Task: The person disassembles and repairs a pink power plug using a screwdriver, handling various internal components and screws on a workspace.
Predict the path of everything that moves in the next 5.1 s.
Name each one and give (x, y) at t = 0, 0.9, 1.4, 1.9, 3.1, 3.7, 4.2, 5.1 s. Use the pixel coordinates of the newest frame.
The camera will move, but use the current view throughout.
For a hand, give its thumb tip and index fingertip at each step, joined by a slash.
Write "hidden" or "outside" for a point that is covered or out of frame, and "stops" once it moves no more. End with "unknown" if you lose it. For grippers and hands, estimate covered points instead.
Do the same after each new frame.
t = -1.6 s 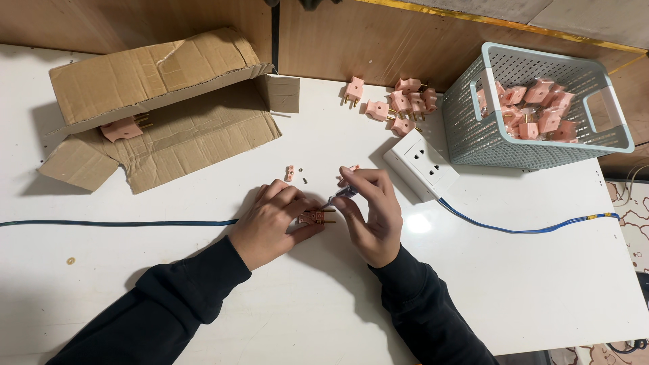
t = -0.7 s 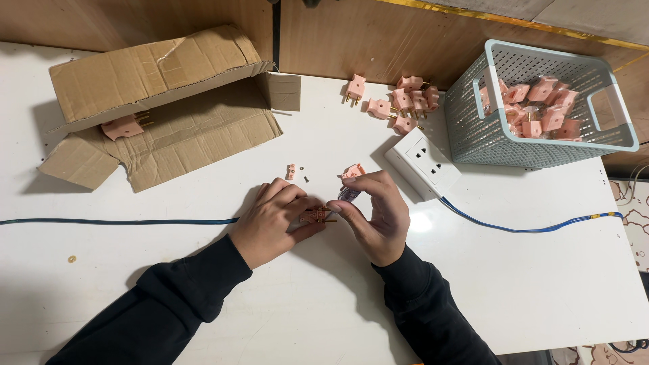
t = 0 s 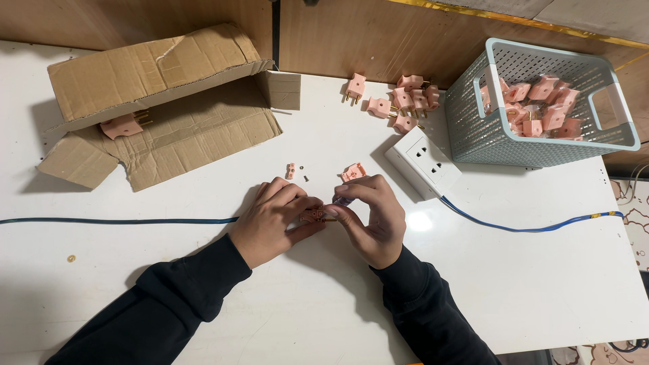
right hand: (332, 206)/(339, 188) (344, 203)/(339, 180) (347, 206)/(336, 191) (347, 205)/(338, 179) (341, 206)/(336, 186) (352, 203)/(341, 179) (349, 204)/(341, 176) (347, 198)/(347, 171)

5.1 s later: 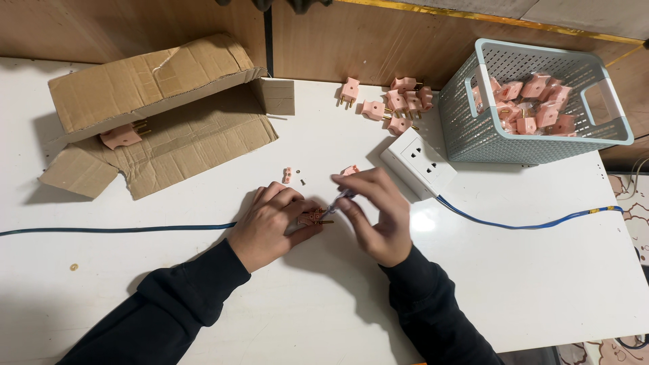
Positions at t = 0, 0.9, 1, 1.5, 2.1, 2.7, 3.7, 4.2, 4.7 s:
clear-handled screwdriver: (338, 201) (365, 170) (359, 171) stops
blue cable with stripped ends: (122, 229) (123, 233) (125, 233) (126, 233) (126, 235) (133, 225) (146, 203) stops
left hand: (321, 231)/(316, 209) (298, 213)/(308, 200) (297, 213)/(307, 200) (298, 213)/(307, 202) (292, 211)/(304, 203) (271, 195)/(284, 184) (317, 224)/(320, 215) (315, 223)/(312, 221) (312, 222)/(309, 219)
right hand: (342, 199)/(342, 173) (372, 183)/(376, 167) (355, 195)/(360, 174) (311, 235)/(316, 212) (314, 231)/(321, 210) (319, 229)/(323, 206) (341, 226)/(342, 218) (338, 218)/(335, 214) (329, 219)/(329, 217)

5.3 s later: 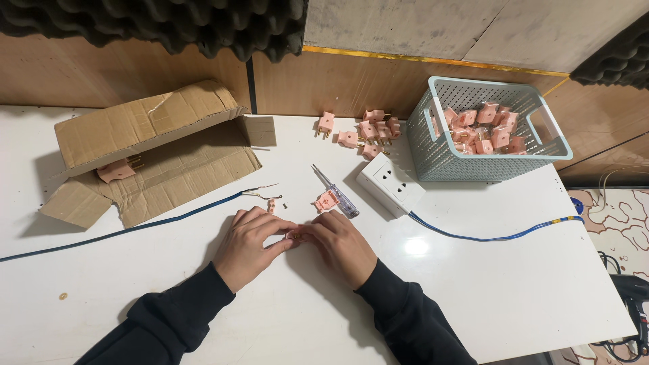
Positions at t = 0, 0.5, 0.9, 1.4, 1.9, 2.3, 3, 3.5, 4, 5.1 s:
left hand: (292, 242)/(294, 229) (295, 244)/(293, 228) (291, 243)/(290, 232) (291, 241)/(291, 234) (292, 236)/(292, 233) (298, 238)/(302, 235) (299, 243)/(306, 230) (301, 245)/(303, 234) (297, 248)/(298, 229) (270, 216)/(272, 197)
right hand: (302, 237)/(303, 233) (302, 235)/(301, 231) (303, 237)/(303, 235) (303, 238)/(304, 234) (303, 236)/(300, 232) (312, 240)/(307, 235) (313, 243)/(308, 237) (316, 243)/(311, 238) (318, 245)/(312, 242) (322, 234)/(317, 224)

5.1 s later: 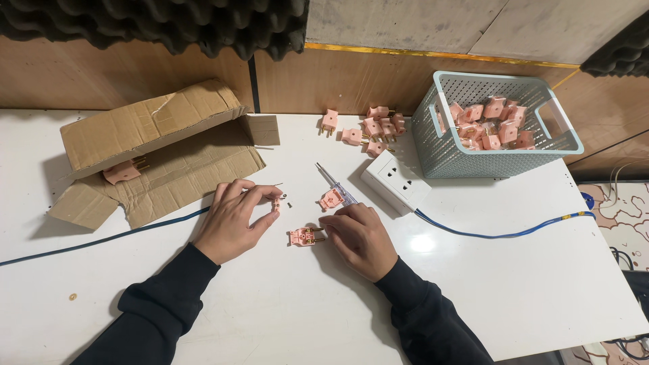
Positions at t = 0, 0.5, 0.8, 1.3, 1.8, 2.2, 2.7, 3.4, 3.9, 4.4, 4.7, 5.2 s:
clear-handled screwdriver: (338, 188) (338, 188) (338, 188) (341, 191) (365, 187) (332, 212) (329, 214) (327, 217) (328, 217) (318, 219) (318, 223) (314, 220)
small pink cord clamp: (277, 204) (278, 208) (305, 231) (297, 236) (295, 237) hidden hidden hidden hidden hidden hidden hidden
left hand: (275, 214)/(277, 195) (280, 218)/(279, 198) (306, 242)/(305, 215) (307, 245)/(308, 221) stops
right hand: (327, 232)/(322, 222) (324, 235)/(319, 224) (325, 234)/(320, 223) (349, 213)/(351, 194) (375, 187)/(377, 179) (342, 208)/(335, 202) (336, 216)/(334, 205) (334, 223)/(330, 209) (335, 225)/(330, 211) (331, 224)/(317, 199) (322, 227)/(321, 205) (325, 221)/(315, 205)

